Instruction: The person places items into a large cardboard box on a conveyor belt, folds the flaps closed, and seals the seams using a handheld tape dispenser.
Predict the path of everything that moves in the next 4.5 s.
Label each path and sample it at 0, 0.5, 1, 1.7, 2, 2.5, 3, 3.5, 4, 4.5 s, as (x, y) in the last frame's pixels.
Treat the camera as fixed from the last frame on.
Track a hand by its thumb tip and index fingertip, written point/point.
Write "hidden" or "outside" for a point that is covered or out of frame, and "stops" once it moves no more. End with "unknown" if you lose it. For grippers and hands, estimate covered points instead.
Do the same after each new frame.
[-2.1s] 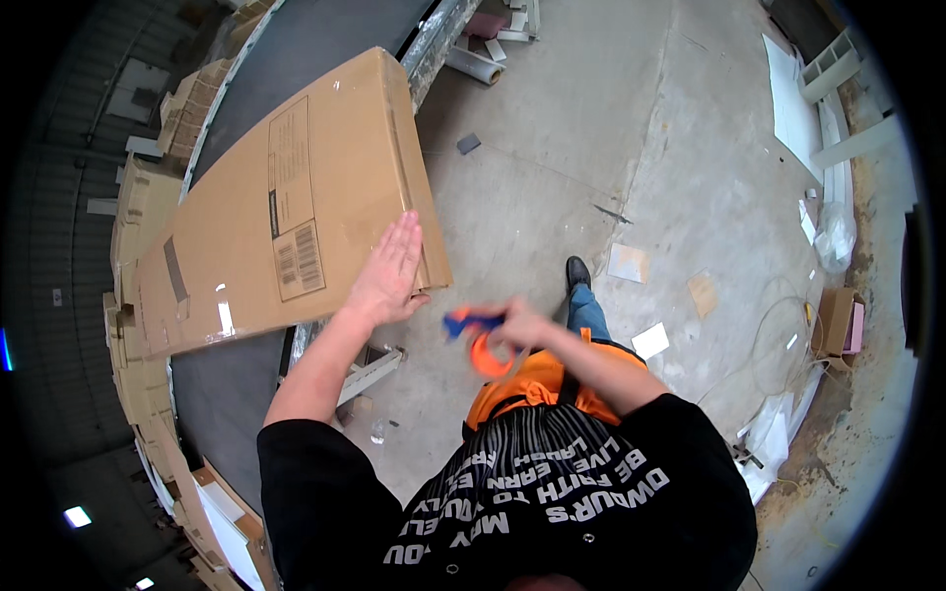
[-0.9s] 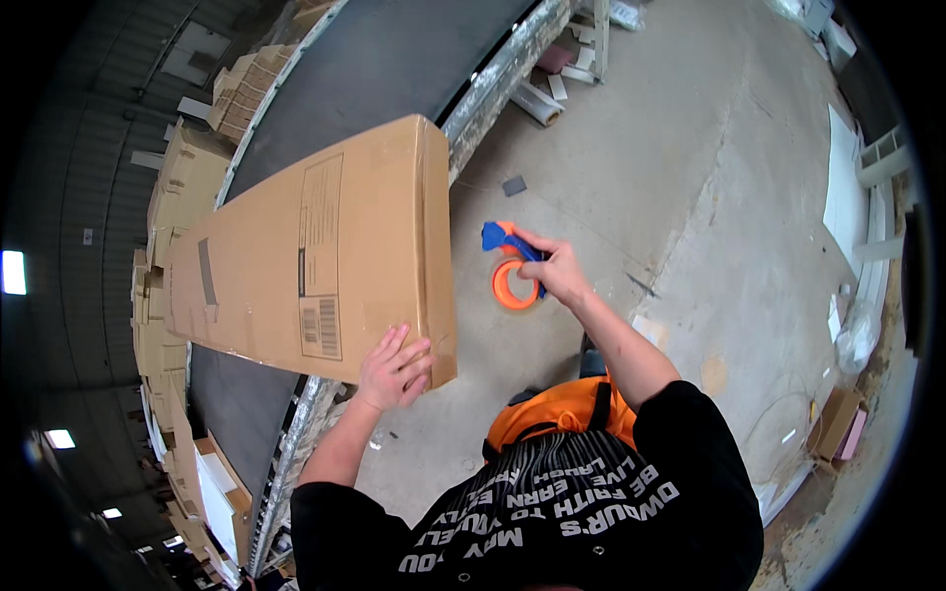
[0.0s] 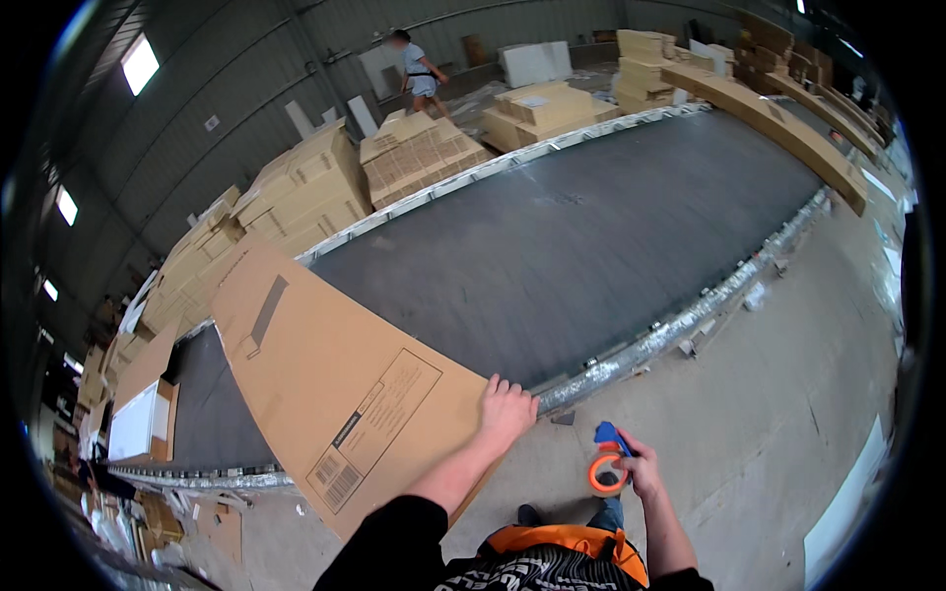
long brown cardboard box: (328, 377) (305, 389) (309, 386) (322, 362) (350, 321) (361, 267) (342, 281) stops
blue and orange tape dispenser: (609, 458) (532, 417) (504, 538) (505, 396) (567, 290) (578, 249) (358, 352) (298, 308) (263, 312) (320, 398)
left hand: (534, 402)/(521, 394) (523, 408)/(502, 378) (520, 404)/(510, 411) (366, 538)/(367, 527) (479, 450)/(455, 452) (535, 347)/(516, 322) (331, 542)/(337, 539) (268, 546)/(277, 547) (196, 467)/(207, 468) (189, 376)/(199, 379)
right hand: (617, 468)/(613, 432) (545, 407)/(512, 403) (535, 524)/(490, 521) (514, 399)/(503, 374) (580, 285)/(567, 264) (587, 252)/(584, 231) (371, 344)/(368, 330) (302, 305)/(315, 301) (267, 304)/(283, 306) (347, 377)/(360, 365)

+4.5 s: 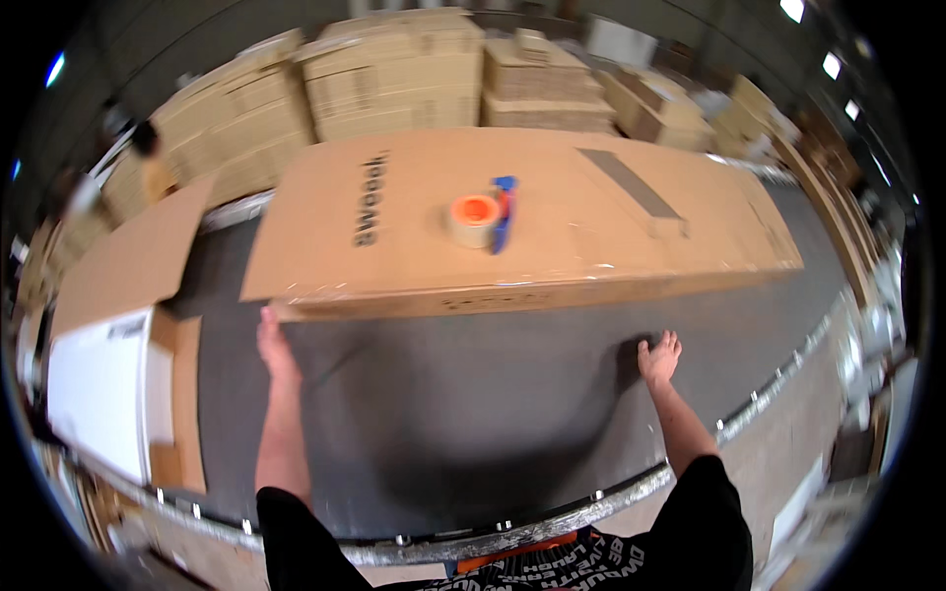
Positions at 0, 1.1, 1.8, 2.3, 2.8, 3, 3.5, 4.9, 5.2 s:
long brown cardboard box: (562, 219) (612, 290) (632, 284) (631, 278) (650, 294) (677, 336) (679, 345) (685, 273) (681, 276)
left hand: (264, 312)/(269, 313) (461, 558)/(442, 550) (405, 396)/(376, 371) (396, 367)/(363, 367) (473, 489)/(429, 475) (539, 576)/(500, 559) outside (672, 551)/(668, 548) (683, 549)/(667, 523)
right hand: (642, 342)/(660, 330) (702, 375)/(720, 352) (640, 439)/(686, 424) (646, 451)/(663, 448) (680, 527)/(677, 518) outside/(689, 584) outside (772, 512)/(776, 502) (770, 509)/(772, 499)

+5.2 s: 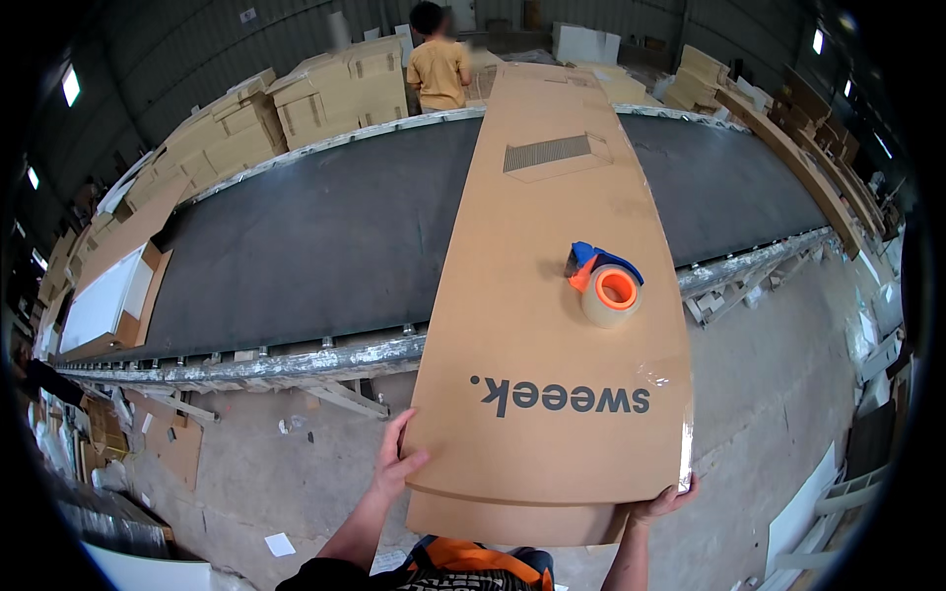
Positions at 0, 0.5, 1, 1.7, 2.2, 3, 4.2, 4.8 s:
long brown cardboard box: (559, 214) (564, 215) (580, 219) (609, 222) (600, 232) (626, 228) (634, 266) (650, 262)
blue and orange tape dispenser: (605, 284) (605, 284) (605, 284) (605, 284) (605, 284) (605, 284) (744, 363) (715, 414)
left hand: (427, 457)/(415, 414) (462, 474)/(434, 417) (492, 485)/(458, 427) (612, 491)/(617, 441) (619, 482)/(635, 439) (669, 470)/(680, 419) (667, 456)/(686, 404) (662, 459)/(681, 404)
right hand: (679, 483)/(691, 471) (687, 471)/(698, 459) (705, 458)/(716, 444) (732, 405)/(738, 394) (735, 404)/(724, 394) (742, 419)/(730, 419) (776, 370)/(768, 339) (750, 422)/(747, 411)

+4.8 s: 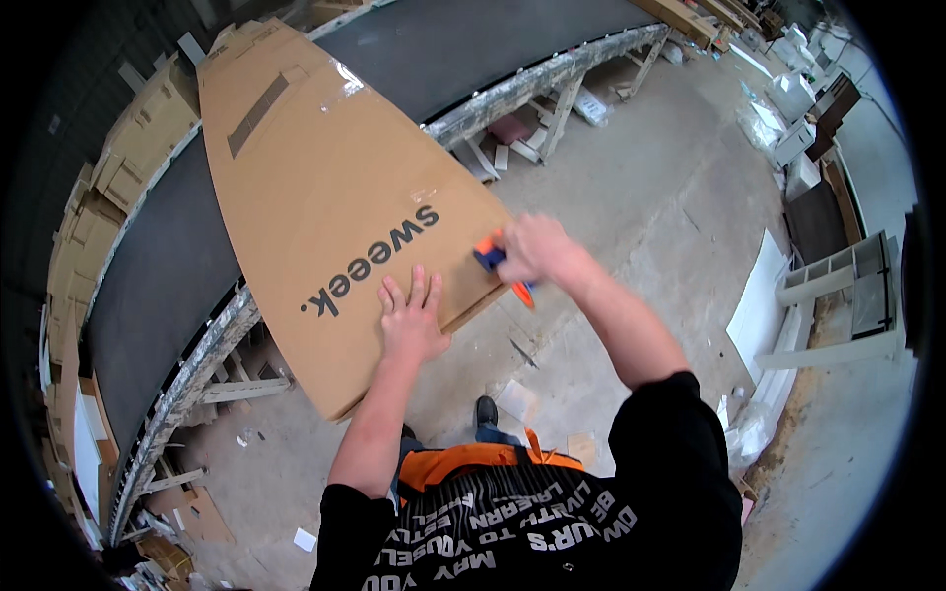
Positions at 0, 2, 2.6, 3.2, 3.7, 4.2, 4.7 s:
long brown cardboard box: (318, 170) (289, 196) (320, 172) (358, 158) (364, 171) (313, 220) (296, 242)
blue and orange tape dispenser: (503, 266) (461, 408) (576, 293) (513, 367) (452, 354) (330, 450) (289, 408)
left hand: (445, 336)/(434, 275) (377, 398)/(377, 354) (483, 319)/(456, 255) (487, 305)/(472, 259) (519, 286)/(509, 277) (382, 394)/(383, 377) (337, 387)/(383, 387)
right hand: (516, 270)/(518, 256) (409, 422)/(413, 409) (592, 303)/(574, 268) (537, 362)/(523, 325) (467, 368)/(481, 331) (332, 466)/(346, 436) (292, 427)/(298, 398)

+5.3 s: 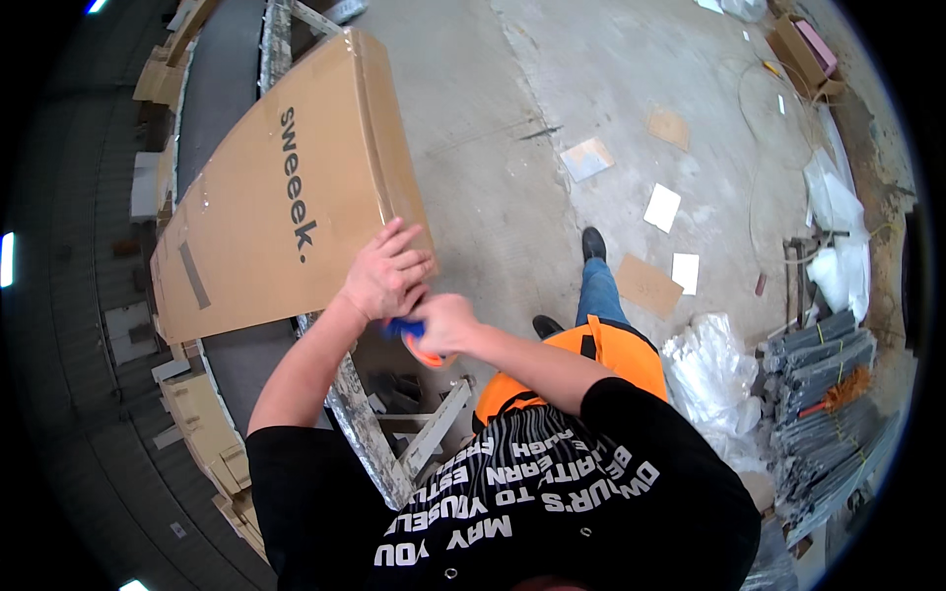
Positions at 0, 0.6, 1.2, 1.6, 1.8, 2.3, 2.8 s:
long brown cardboard box: (251, 225) (235, 209) (227, 169) (225, 140) (225, 137) (229, 178) (212, 242)
blue and orange tape dispenser: (418, 338) (533, 172) (509, 44) (403, 42) (376, 72) (446, 114) (386, 10)
left hand: (424, 289)/(431, 266) (424, 192)/(407, 162) (399, 76)/(346, 52) (408, 70)/(321, 72) (411, 71)/(333, 72) (403, 69)/(378, 81) (361, 50)/(311, 72)
right hand: (427, 351)/(419, 332) (554, 190)/(530, 166) (523, 55)/(501, 34) (408, 33)/(385, 42) (377, 59)/(353, 81) (476, 86)/(445, 117) outside/(377, 18)

